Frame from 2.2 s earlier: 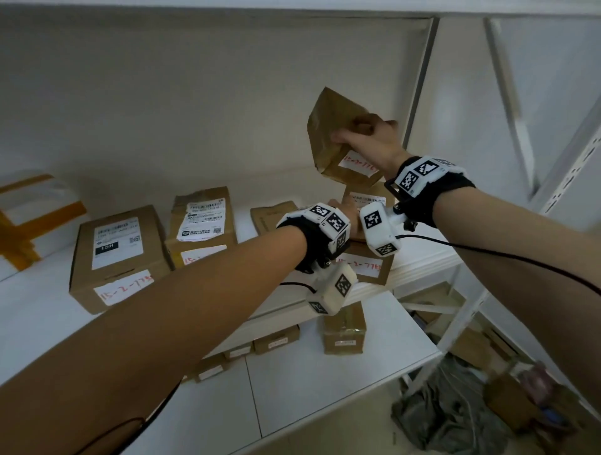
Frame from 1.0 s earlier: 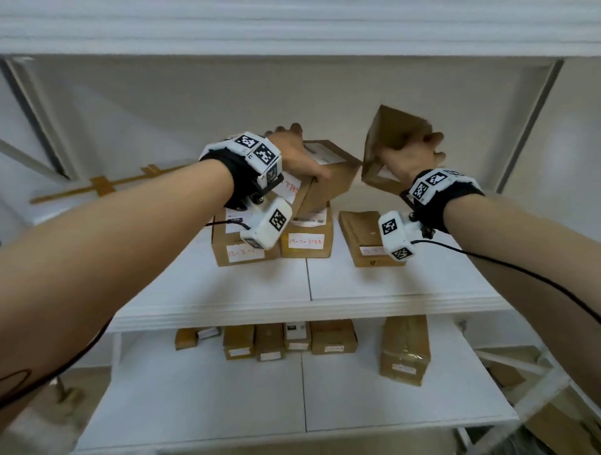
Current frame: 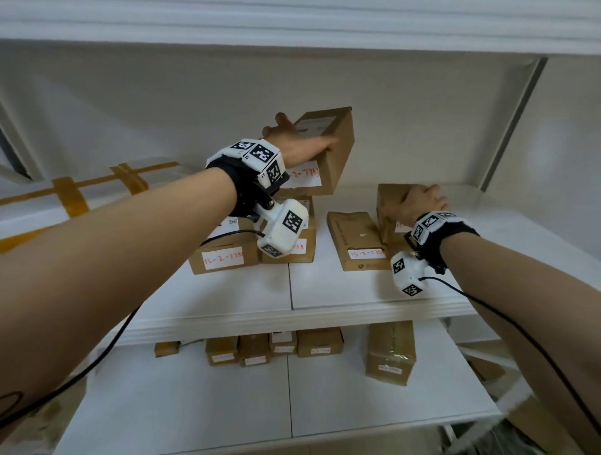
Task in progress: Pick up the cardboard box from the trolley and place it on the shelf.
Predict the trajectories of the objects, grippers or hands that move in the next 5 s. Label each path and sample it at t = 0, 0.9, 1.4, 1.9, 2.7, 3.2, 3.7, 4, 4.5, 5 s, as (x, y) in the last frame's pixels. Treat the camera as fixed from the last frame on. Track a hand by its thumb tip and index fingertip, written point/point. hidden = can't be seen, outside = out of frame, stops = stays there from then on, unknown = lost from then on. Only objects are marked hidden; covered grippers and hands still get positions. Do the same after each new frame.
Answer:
plain brown cardboard box with red-numbered label: (402, 214) (453, 210) (453, 210) (458, 217) (418, 204) (403, 189) (408, 190) stops
tall cardboard box with shipping label: (317, 152) (351, 165) (358, 196) (356, 219) (331, 199) stops
flat brown cardboard box: (358, 240) (378, 234) (404, 232) (404, 232) (381, 226) (371, 209) stops
cardboard box with wrinkled shipping label: (293, 232) (293, 232) (293, 232) (293, 232) (296, 217) (292, 197) (291, 203) stops
wide cardboard box with shipping label: (224, 246) (224, 246) (224, 246) (224, 246) (238, 207) (238, 190) (233, 204) stops
left hand: (336, 142)/(287, 123) (373, 151)/(329, 134) (391, 200)/(345, 178) (374, 196)/(337, 178) (311, 221)/(278, 208) (317, 199)/(281, 189) (327, 179)/(285, 184) (319, 172)/(290, 189) (319, 141)/(294, 149) outside
right hand: (380, 210)/(417, 198) (353, 248)/(354, 230) (440, 207)/(425, 208) (440, 226)/(457, 220) (409, 214)/(428, 213) (398, 201)/(402, 189) (355, 184)/(358, 184) (341, 168)/(340, 178) (312, 104)/(311, 125) outside

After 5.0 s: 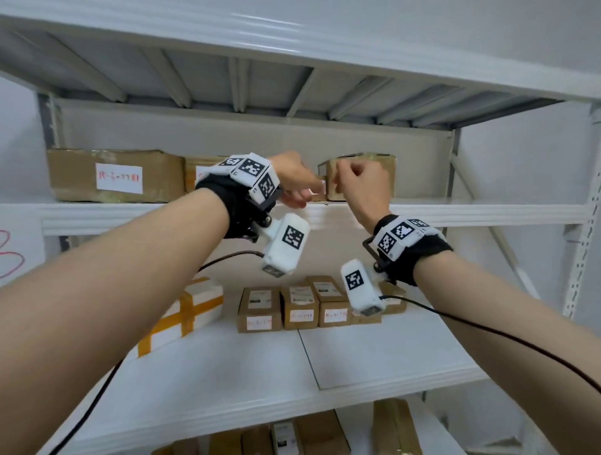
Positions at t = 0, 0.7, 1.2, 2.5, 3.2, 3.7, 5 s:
tape-wrapped box with tilted label 7780: (359, 176) (352, 179) (356, 179) (358, 176) (354, 180) (354, 178) (270, 124)
left hand: (321, 190)/(313, 191) (313, 175)/(302, 155) (292, 191)/(297, 181) (290, 167)/(299, 158) (206, 148)/(201, 143) (166, 136)/(157, 143) (220, 171)/(215, 142)
right hand: (341, 164)/(334, 185) (352, 161)/(362, 146) (358, 165)/(361, 156) (354, 162)/(368, 152) (329, 168)/(368, 155) (325, 161)/(363, 154) (226, 106)/(259, 92)

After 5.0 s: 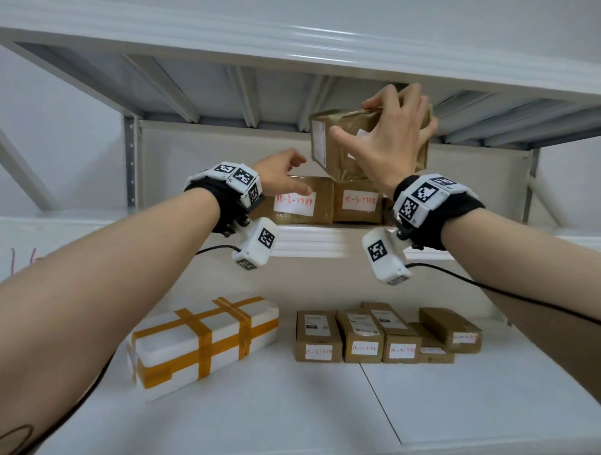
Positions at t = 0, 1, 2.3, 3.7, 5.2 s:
tape-wrapped box with tilted label 7780: (366, 144) (161, 144) (233, 191) (272, 195) (272, 193)
large cardboard box labelled 7781: (296, 200) (296, 200) (296, 200) (335, 200) (327, 200)
orange-taped cardboard box labelled 7782: (359, 203) (359, 203) (388, 202) hidden (384, 201)
small cardboard box labelled 7791: (398, 213) (398, 213) hidden hidden (413, 206)
left hand: (310, 192)/(302, 162) (142, 93)/(142, 120) (227, 198)/(207, 191) (301, 193)/(263, 192) (286, 170)/(269, 179)
right hand: (335, 125)/(367, 110) (117, 111)/(162, 106) (415, 191)/(411, 198) (353, 190)/(356, 199) (425, 188)/(424, 190)

